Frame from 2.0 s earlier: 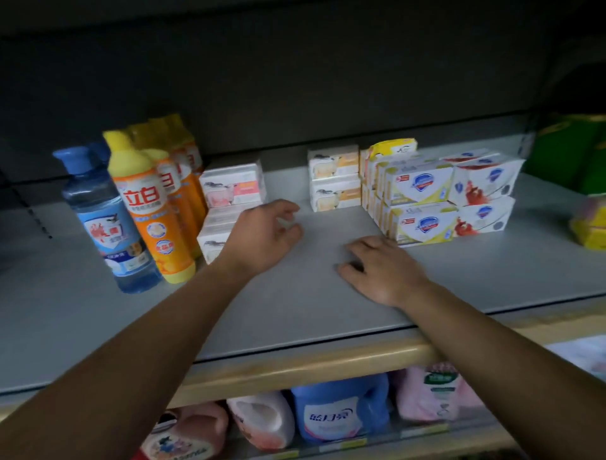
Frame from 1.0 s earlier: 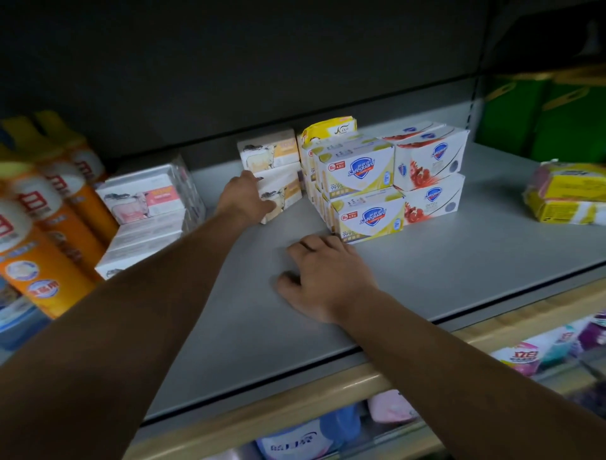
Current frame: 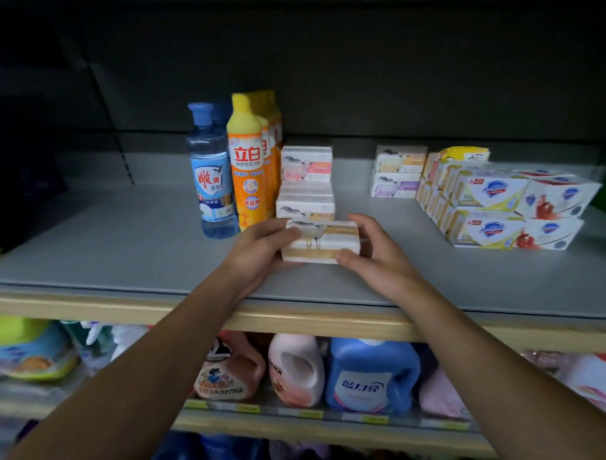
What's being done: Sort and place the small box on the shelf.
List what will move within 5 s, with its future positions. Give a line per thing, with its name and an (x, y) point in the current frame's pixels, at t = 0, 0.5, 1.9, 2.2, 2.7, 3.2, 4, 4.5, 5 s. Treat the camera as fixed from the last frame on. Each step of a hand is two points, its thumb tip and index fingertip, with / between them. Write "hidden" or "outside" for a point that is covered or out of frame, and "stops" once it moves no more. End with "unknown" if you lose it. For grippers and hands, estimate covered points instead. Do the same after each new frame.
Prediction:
white and orange goat soap box: (321, 241) (324, 239) (315, 244) (315, 243) (323, 250) (319, 250) (301, 164) (301, 171) (306, 172)
left hand: (297, 234)/(303, 228) (298, 216)/(298, 244) (294, 249)/(295, 230) (297, 262)/(299, 238) (298, 242)/(301, 225) (282, 259)/(282, 237) (285, 261)/(283, 243) stops
right hand: (335, 255)/(342, 218) (360, 205)/(342, 255) (336, 263)/(339, 236) (340, 257)/(339, 232) (347, 240)/(344, 228) (319, 254)/(322, 219) (303, 167)/(296, 141) (303, 173)/(306, 147) (402, 246)/(408, 227)

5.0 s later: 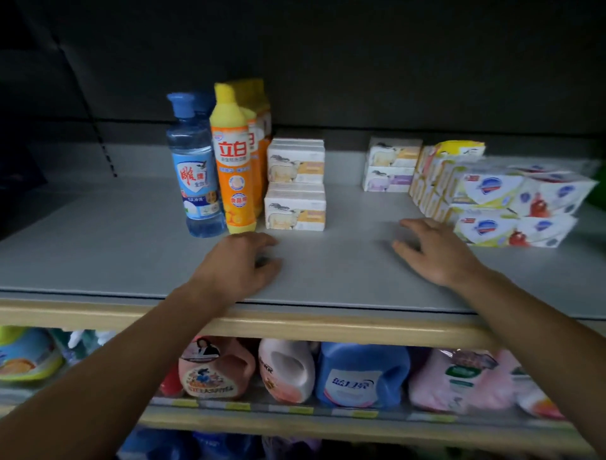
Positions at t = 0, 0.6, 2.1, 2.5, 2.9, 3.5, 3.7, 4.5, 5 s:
white and orange goat soap box: (394, 154) (394, 154) (349, 223) (306, 244) (316, 243) (322, 241) (312, 242) (312, 248) (324, 255)
left hand: (277, 261)/(275, 243) (388, 179)/(380, 164) (348, 222)/(335, 210) (287, 216)/(303, 224) (286, 234)/(294, 243) (287, 229)/(295, 234) (284, 232)/(292, 246) (284, 248)/(290, 235) (295, 250)/(295, 225)
right hand: (394, 244)/(401, 224) (401, 249)/(406, 240) (398, 248)/(398, 215) (330, 246)/(324, 220) (344, 221)/(326, 258) (343, 258)/(350, 219) (335, 273)/(340, 217) (335, 271)/(333, 246) (343, 251)/(348, 230)

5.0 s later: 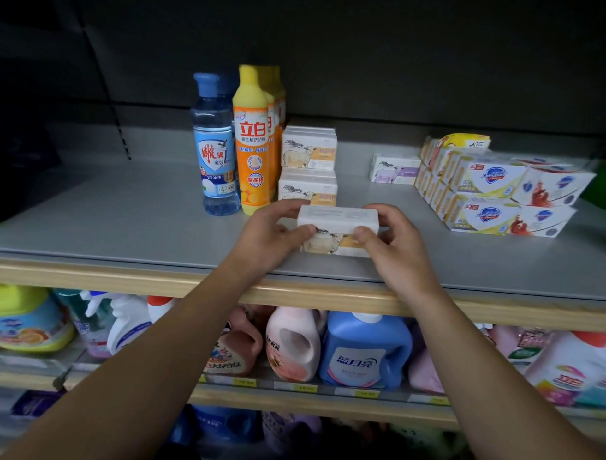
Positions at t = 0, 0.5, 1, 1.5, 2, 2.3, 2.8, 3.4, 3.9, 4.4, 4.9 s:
white and orange goat soap box: (337, 231) (331, 232) (312, 156) (301, 157) (303, 157) (304, 157) (309, 158) stops
white and purple goat soap box: (396, 170) (396, 170) (396, 170) (396, 170) (396, 170) (396, 170) (396, 170) (396, 170) (401, 172) (405, 174) (377, 219)
left hand: (311, 225)/(311, 203) (281, 240)/(272, 220) (284, 244)/(276, 225) (284, 244)/(277, 222) (283, 244)/(278, 222) (283, 244)/(277, 221) (282, 243)/(275, 225) (393, 181)/(390, 166) (396, 180)/(387, 154) (400, 174)/(389, 161) (370, 209)/(370, 210)
right hand: (356, 228)/(361, 208) (332, 239)/(336, 202) (312, 165)/(318, 131) (300, 156)/(303, 127) (304, 156)/(306, 128) (304, 155)/(306, 128) (382, 219)/(387, 197) (407, 241)/(409, 225) (410, 239)/(412, 227) (409, 242)/(412, 231) (385, 253)/(392, 186)

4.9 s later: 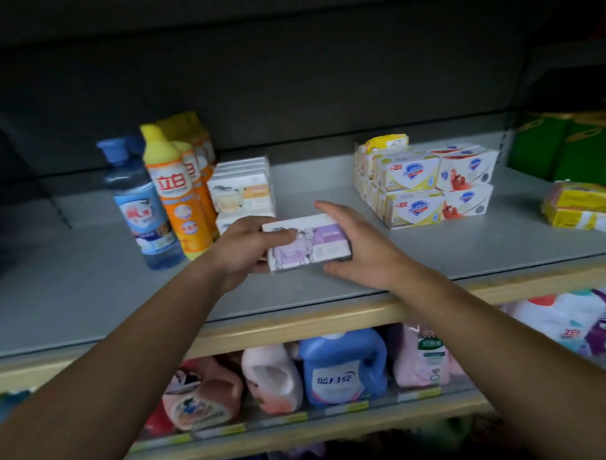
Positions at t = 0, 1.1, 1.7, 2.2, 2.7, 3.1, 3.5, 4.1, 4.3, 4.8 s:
white and purple goat soap box: (307, 242) (268, 253) (257, 266) (274, 259) (274, 261) (238, 197) stops
left hand: (296, 235)/(298, 234) (238, 262)/(234, 235) (238, 269)/(238, 259) (246, 260)/(246, 244) (234, 284)/(225, 270) (237, 281)/(229, 263) stops
right hand: (324, 271)/(315, 206) (282, 255)/(292, 225) (277, 286)/(271, 244) (294, 244)/(294, 233) (276, 267)/(273, 233) (241, 201)/(236, 171) (232, 196)/(229, 170) (240, 195)/(235, 169) (237, 197)/(238, 162) (329, 247)/(331, 215)

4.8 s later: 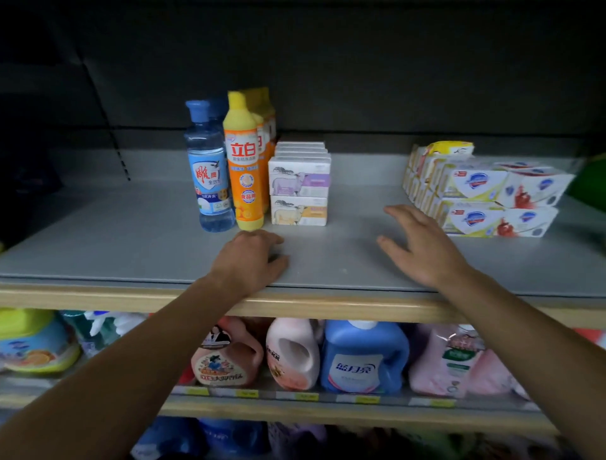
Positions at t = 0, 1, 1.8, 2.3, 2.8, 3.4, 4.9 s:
white and yellow Safeguard soap box: (472, 182) (467, 182) (387, 235) (347, 229) (355, 230) (347, 223) (378, 220)
left hand: (286, 255)/(281, 239) (462, 188)/(457, 157) (379, 233)/(377, 218) (327, 220)/(330, 218) (332, 214)/(330, 231) (320, 209)/(328, 226) (327, 245)/(314, 240)
right hand: (381, 240)/(387, 210) (487, 261)/(493, 257) (466, 258)/(477, 232) (362, 238)/(373, 204) (383, 204)/(367, 234) (367, 238)/(375, 197) (378, 241)/(380, 205)

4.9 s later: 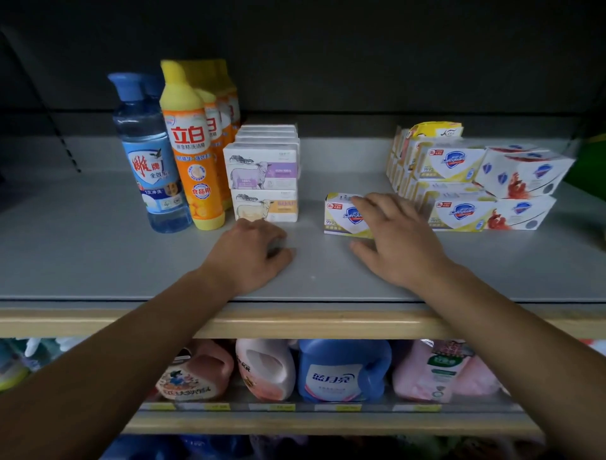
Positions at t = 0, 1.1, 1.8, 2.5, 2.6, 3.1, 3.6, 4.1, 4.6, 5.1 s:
white and yellow Safeguard soap box: (354, 215) (319, 164) stops
white and yellow Safeguard soap box: (461, 212) (461, 212) (461, 212) (461, 212) (461, 213) (452, 215) (401, 219) (410, 213) (398, 215) (409, 213)
left hand: (293, 247)/(282, 239) (287, 240)/(279, 227) (288, 241)/(291, 227) (445, 215)/(440, 183) (443, 214)/(442, 180) (434, 211)/(439, 190) (381, 192)/(388, 200) (392, 196)/(390, 204) (380, 201)/(386, 195) (381, 204)/(385, 188)
right hand: (353, 240)/(356, 198) (330, 167)/(324, 148) (403, 252)/(411, 231) (465, 262)/(476, 256) (466, 262)/(477, 254) (465, 264)/(478, 248) (416, 221)/(422, 212) (450, 193)/(419, 227) (413, 227)/(428, 192) (423, 227)/(443, 200)

